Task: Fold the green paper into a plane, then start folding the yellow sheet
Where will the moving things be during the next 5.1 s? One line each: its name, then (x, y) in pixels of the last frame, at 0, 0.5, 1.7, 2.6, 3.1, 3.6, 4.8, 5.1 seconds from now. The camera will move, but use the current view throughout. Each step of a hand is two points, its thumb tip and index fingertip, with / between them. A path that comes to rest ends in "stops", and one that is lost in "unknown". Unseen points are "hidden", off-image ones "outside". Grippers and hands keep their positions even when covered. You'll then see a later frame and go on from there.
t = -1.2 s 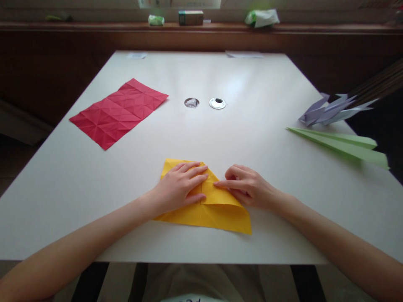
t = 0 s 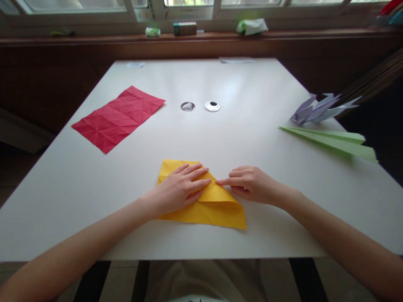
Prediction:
yellow paper sheet: (201, 198) (203, 198) (201, 177) (214, 171) (214, 171) (213, 168) (214, 175) (214, 174)
left hand: (202, 192)/(211, 183) (203, 195)/(211, 182) (198, 202)/(203, 210) (196, 193)/(204, 187) (205, 194)/(206, 187) (203, 193)/(205, 186) (205, 199)/(218, 193) (204, 199)/(217, 194)
right hand: (230, 184)/(216, 186) (236, 192)/(221, 192) (223, 179)/(212, 178) (223, 205)/(220, 192) (223, 216)/(218, 189) (239, 191)/(231, 194) (238, 191)/(222, 193) (239, 190)/(227, 191)

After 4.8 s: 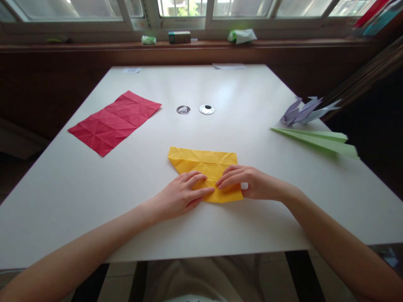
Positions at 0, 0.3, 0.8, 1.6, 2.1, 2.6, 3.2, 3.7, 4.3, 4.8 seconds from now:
yellow paper sheet: (210, 174) (209, 173) (206, 171) (206, 168) (207, 177) (208, 182) (208, 196) stops
left hand: (202, 198)/(214, 191) (200, 198)/(213, 192) (201, 198)/(212, 192) (201, 199)/(207, 193) (207, 208)/(210, 200) (206, 206)/(210, 187) (202, 208)/(210, 200) (203, 208)/(210, 199) (204, 206)/(208, 200) (202, 207)/(206, 201)
right hand: (232, 189)/(217, 191) (233, 187)/(222, 189) (231, 180)/(229, 184) (220, 173)/(227, 176) (219, 177)/(222, 177) (219, 180)/(220, 178) (218, 195)/(223, 195) (217, 192)/(223, 194) stops

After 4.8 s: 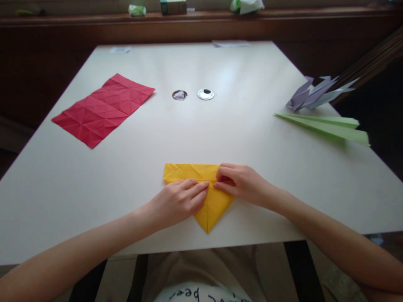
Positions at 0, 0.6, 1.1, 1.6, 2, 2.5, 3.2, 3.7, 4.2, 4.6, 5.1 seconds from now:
yellow paper sheet: (209, 189) (209, 188) (209, 188) (209, 183) (213, 183) (216, 191) stops
left hand: (201, 200)/(206, 193) (212, 221)/(208, 190) (212, 223)/(208, 190) (208, 210)/(212, 195) (200, 194)/(202, 189) (202, 198)/(203, 196) (196, 206)/(207, 197) (183, 209)/(185, 191) (185, 207)/(182, 190) (188, 204)/(182, 188) (184, 204)/(184, 185)
right hand: (216, 184)/(222, 185) (215, 182)/(221, 183) (215, 181)/(221, 182) (217, 178)/(210, 178) (221, 181)/(220, 186) (218, 184)/(221, 183) (221, 190)/(223, 185) stops

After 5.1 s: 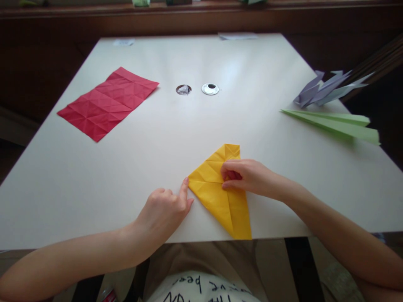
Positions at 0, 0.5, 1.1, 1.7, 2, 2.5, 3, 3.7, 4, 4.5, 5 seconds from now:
yellow paper sheet: (220, 186) (220, 186) (222, 188) (222, 188) (222, 188) (221, 188) (221, 190) (221, 189) (221, 190) (220, 192) (214, 193)
left hand: (187, 199)/(187, 180) (191, 192)/(185, 181) (202, 199)/(216, 190) (203, 199)/(216, 189) (206, 202)/(217, 190) (207, 206)/(217, 190) (207, 204)/(217, 190) (207, 203)/(217, 190) (207, 200)/(217, 190) (205, 198)/(213, 189) (203, 197)/(210, 183)
right hand: (223, 185)/(228, 181) (224, 185)/(229, 181) (225, 188)/(229, 182) (226, 189)/(231, 182) (225, 182)/(228, 183) (224, 182)/(228, 181) (222, 183)/(223, 185) (223, 182)/(222, 188) (225, 182)/(222, 188) (228, 181)/(223, 188) (227, 185)/(221, 193)

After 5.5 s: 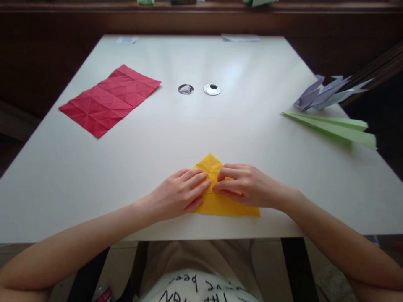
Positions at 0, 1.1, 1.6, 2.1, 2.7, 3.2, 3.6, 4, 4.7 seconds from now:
yellow paper sheet: (212, 191) (211, 191) (211, 191) (208, 190) (209, 190) (209, 191) (208, 187) (208, 183) (208, 182)
left hand: (202, 197)/(210, 184) (203, 196)/(211, 184) (203, 195)/(209, 185) (199, 185)/(205, 174) (200, 188)/(204, 177) (201, 182)/(203, 177) (194, 179)/(202, 165) (182, 173)/(199, 168) (181, 183)/(197, 178)
right hand: (222, 188)/(215, 192) (218, 184)/(211, 183) (217, 184)/(208, 181) (215, 186)/(208, 180) (215, 187)/(208, 182) (215, 186)/(209, 181) (216, 181)/(210, 178) (218, 176)/(212, 173) (217, 177)/(211, 173)

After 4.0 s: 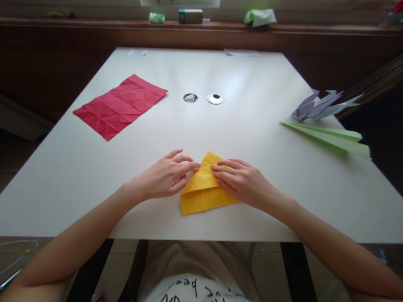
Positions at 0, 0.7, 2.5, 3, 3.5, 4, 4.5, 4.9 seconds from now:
left hand: (186, 175)/(202, 170) (185, 183)/(200, 180) unknown
right hand: (219, 179)/(214, 176) (219, 179)/(213, 176) (219, 181)/(214, 176) (220, 182)/(213, 175) (219, 181)/(210, 175) (218, 191)/(210, 176) (225, 205)/(211, 175) (229, 190)/(218, 186)

